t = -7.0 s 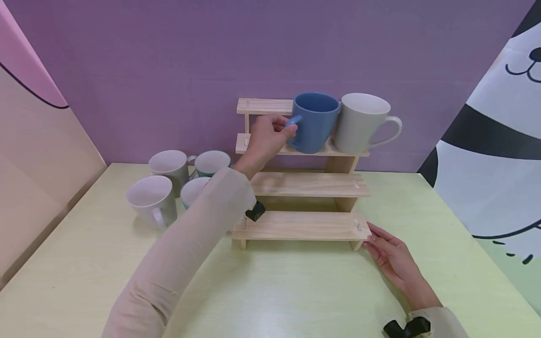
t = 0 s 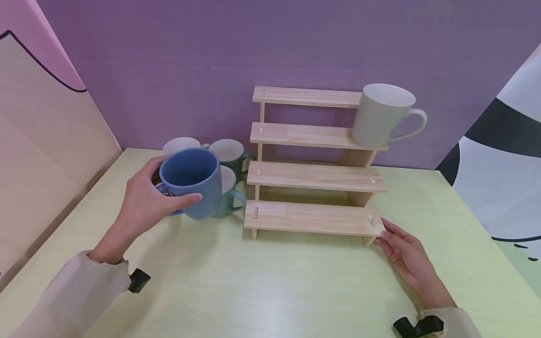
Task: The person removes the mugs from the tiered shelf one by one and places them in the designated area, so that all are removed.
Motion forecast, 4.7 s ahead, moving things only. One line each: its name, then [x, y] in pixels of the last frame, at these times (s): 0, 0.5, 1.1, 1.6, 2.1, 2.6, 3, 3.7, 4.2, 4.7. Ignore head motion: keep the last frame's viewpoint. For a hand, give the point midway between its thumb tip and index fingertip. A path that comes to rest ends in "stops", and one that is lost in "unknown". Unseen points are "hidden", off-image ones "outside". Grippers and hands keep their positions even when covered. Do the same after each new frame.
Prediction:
blue mug: [193, 183] [176, 202] [152, 216] [139, 225] [138, 228] stops
left hand: [201, 177] [186, 195] [161, 211] [148, 219] [146, 222] [145, 223] [145, 222] [144, 223] [140, 209] [166, 196]

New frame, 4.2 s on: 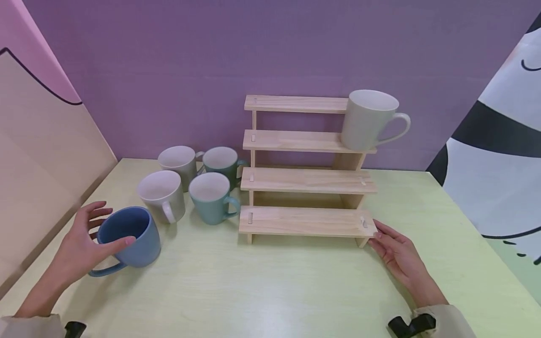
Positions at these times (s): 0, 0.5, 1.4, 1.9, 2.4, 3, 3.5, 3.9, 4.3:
left hand: [135, 217] [160, 203] [237, 175] [256, 169] [282, 162] [307, 151] [319, 143] [337, 136] unknown

